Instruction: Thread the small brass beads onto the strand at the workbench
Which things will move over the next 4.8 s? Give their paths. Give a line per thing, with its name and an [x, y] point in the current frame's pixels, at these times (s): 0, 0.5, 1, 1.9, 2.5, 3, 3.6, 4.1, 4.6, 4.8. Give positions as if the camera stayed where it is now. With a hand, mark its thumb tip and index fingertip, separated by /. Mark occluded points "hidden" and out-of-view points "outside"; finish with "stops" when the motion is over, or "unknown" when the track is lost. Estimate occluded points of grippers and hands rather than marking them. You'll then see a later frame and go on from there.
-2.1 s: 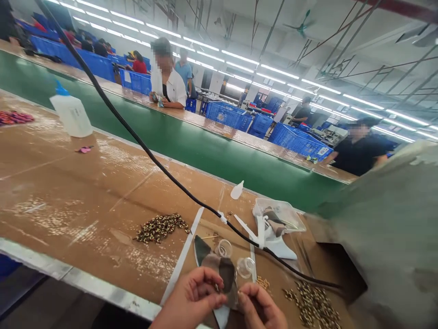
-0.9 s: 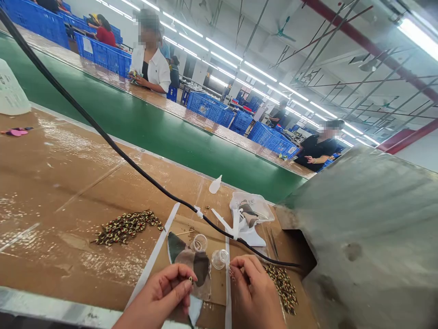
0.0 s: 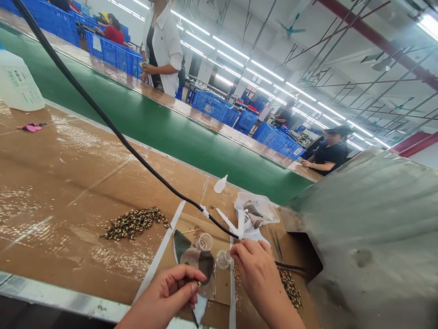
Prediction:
small brass bead fitting: [199, 284] [200, 286] [200, 287] [200, 286] [199, 288] [199, 286] [202, 294] [202, 295] stops
left hand: [202, 284]/[204, 282] [205, 284]/[199, 286] [205, 284]/[199, 286] [206, 289]/[199, 287] [203, 289]/[202, 286] [203, 288]/[200, 284] [205, 293]/[197, 289] [205, 298]/[198, 294] stops
right hand: [237, 247]/[233, 259] [235, 249]/[233, 261] [234, 250]/[233, 261] [236, 250]/[232, 261] [237, 251]/[233, 262] [239, 256]/[235, 263] [209, 292]/[206, 297] [210, 292]/[206, 298] [213, 294]/[208, 301] [213, 296]/[208, 301]

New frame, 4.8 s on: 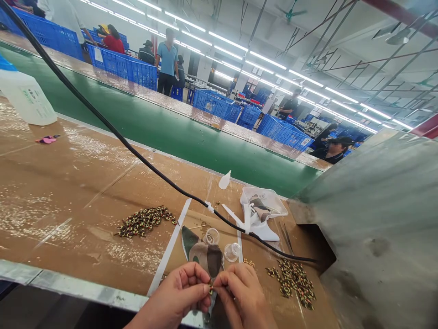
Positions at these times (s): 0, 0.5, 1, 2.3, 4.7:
left hand: [216, 288]/[207, 286] [211, 279]/[205, 278] [213, 282]/[207, 282] [212, 283]/[207, 286] [221, 285]/[218, 293]
right hand: [221, 286]/[217, 292] [219, 291]/[210, 281] [220, 291]/[213, 287] [217, 292]/[215, 293] [246, 275]/[243, 279]

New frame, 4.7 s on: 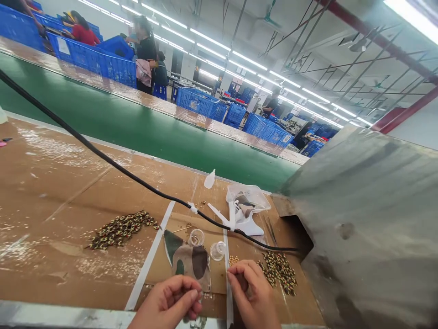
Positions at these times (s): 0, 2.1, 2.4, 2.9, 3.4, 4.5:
small brass bead fitting: [200, 293] [193, 287] [195, 289] stops
left hand: [204, 288]/[202, 297] [199, 284]/[193, 294] [201, 284]/[195, 295] stops
right hand: [231, 274]/[228, 279] [201, 289]/[197, 295] [203, 292]/[199, 295] [205, 292]/[199, 297] [205, 291]/[198, 296] [203, 294]/[197, 298]

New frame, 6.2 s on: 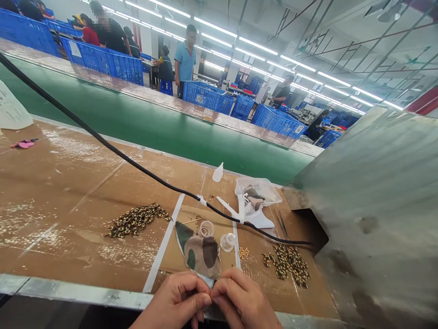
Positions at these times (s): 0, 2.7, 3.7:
small brass bead fitting: [210, 294] [208, 285] [206, 276]
left hand: [215, 294]/[207, 312] [210, 286]/[209, 294] [209, 274]/[212, 285]
right hand: [216, 298]/[215, 302] [214, 284]/[211, 291] [214, 279]/[209, 283]

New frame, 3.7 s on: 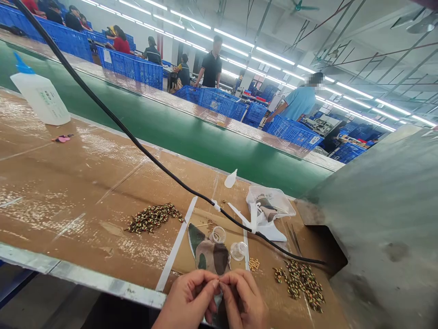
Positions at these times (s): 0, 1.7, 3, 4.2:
left hand: [223, 280]/[223, 291] [184, 224]/[191, 227] [197, 259]/[201, 260] [193, 252]/[195, 251]
right hand: [226, 285]/[220, 289] [245, 268]/[241, 270] [249, 243]/[247, 251] [249, 247]/[248, 254]

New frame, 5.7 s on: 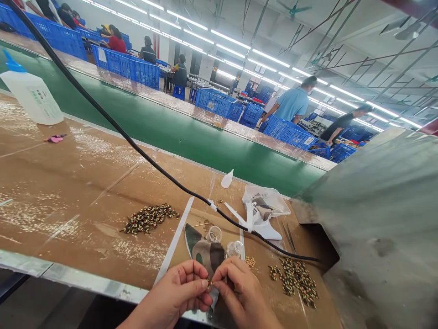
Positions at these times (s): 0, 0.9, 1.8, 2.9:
right hand: [219, 282]/[216, 290] [218, 282]/[212, 290] [218, 283]/[213, 289] [215, 290]/[213, 292]

